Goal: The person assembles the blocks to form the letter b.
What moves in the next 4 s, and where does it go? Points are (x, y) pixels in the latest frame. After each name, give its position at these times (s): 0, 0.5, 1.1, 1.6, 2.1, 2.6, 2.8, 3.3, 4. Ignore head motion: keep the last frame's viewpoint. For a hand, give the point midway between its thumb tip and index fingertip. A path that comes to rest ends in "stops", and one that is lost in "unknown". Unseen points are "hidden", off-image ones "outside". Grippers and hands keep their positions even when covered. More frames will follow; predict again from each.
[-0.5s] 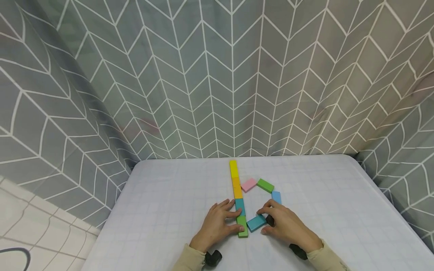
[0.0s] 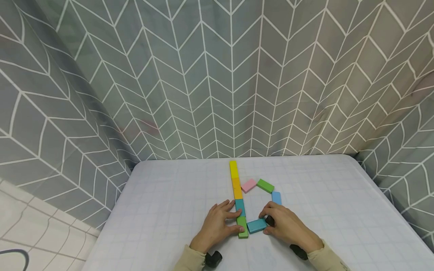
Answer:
right hand: (261, 229) (264, 228) (264, 228) (279, 197) (280, 199) (279, 200) (279, 199) (281, 196) (283, 195)

